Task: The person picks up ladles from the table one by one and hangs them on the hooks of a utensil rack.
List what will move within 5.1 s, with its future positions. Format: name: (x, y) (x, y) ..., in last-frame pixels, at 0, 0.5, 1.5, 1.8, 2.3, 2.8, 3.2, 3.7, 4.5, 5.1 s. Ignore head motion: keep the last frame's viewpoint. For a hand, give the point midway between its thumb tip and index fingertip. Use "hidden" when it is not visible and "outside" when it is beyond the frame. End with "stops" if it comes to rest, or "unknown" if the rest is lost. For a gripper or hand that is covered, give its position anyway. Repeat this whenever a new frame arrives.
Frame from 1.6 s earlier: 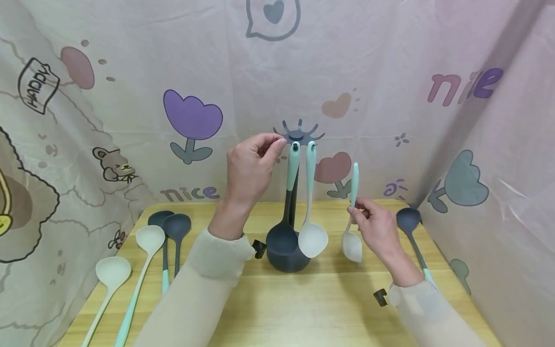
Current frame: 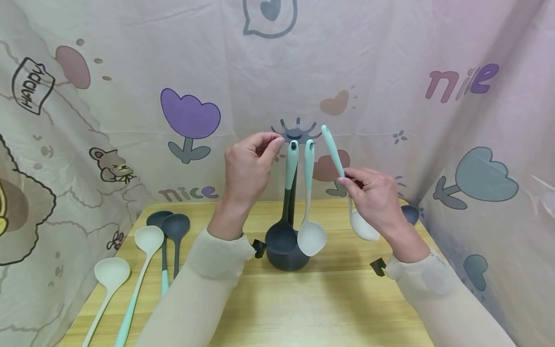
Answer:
white ladle with mint handle: (346, 184) (344, 185) (332, 189) (327, 189) (320, 190) (319, 189) (318, 190) (316, 194) stops
right hand: (336, 177) (333, 177) (322, 181) (317, 182) (312, 183) (310, 183) (310, 183) (308, 186) (324, 192) (350, 216)

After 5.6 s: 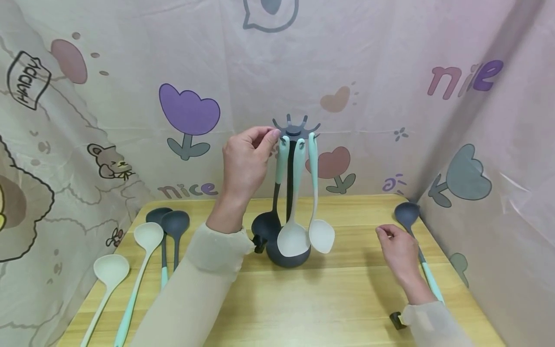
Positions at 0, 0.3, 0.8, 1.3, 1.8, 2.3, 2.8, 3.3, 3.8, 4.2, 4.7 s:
dark gray ladle with mint handle: (420, 252) (420, 252) (418, 249) (418, 250) (405, 247) (384, 241) (375, 228) (367, 228) (364, 223) (359, 225) (354, 225)
right hand: (375, 229) (394, 241) (420, 261) (424, 265) (405, 262) (368, 242) (357, 230) (356, 224) (354, 221) (350, 219) (347, 217)

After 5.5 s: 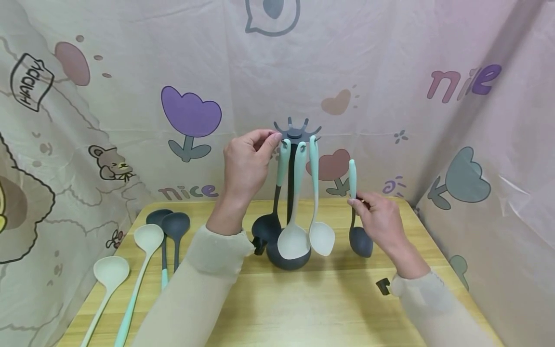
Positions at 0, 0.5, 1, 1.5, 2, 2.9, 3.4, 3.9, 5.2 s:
dark gray ladle with mint handle: (354, 211) (351, 194) (348, 180) (341, 178) (339, 178) (329, 183) (324, 182) (320, 182) (308, 193)
right hand: (347, 203) (342, 186) (336, 171) (329, 170) (327, 170) (316, 174) (314, 173) (311, 175) (326, 148)

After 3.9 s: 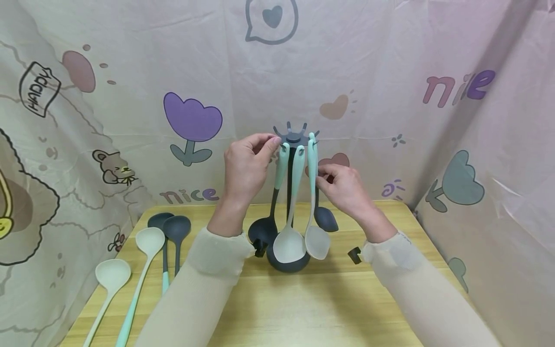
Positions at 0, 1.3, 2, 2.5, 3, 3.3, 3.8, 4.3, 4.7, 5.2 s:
dark gray ladle with mint handle: (317, 184) (304, 195) stops
left hand: (273, 138) (269, 138) (248, 163) (239, 216) (240, 253) (243, 267) (248, 278) stops
right hand: (309, 178) (323, 151) (307, 142) (307, 141) (307, 140) (307, 141) (308, 139) (308, 135) (307, 134) (316, 133)

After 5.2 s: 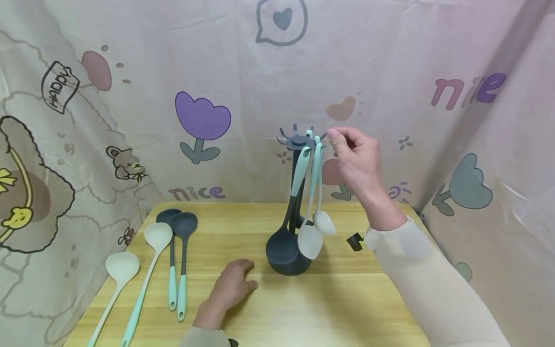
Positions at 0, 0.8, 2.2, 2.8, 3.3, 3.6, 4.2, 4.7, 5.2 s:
dark gray ladle with mint handle: (184, 264) (184, 264) (184, 264) (184, 264) (186, 261) (192, 259) (201, 243) (205, 233) (209, 231)
left hand: (249, 276) (282, 218) (219, 237) (175, 274) (174, 278) (182, 277) (201, 248) (203, 234) (204, 227)
right hand: (322, 133) (314, 145) (314, 140) stops

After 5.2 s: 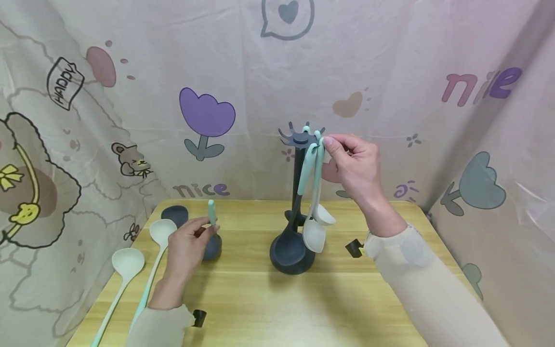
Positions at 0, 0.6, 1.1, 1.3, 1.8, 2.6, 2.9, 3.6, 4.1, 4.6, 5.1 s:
dark gray ladle with mint handle: (212, 230) (226, 233) (233, 224) (241, 217) (263, 209) (273, 206) (276, 205) stops
left hand: (208, 224) (220, 221) (229, 211) (241, 203) (269, 197) (278, 195) (280, 193) (285, 197) (284, 197) (255, 196) (187, 237)

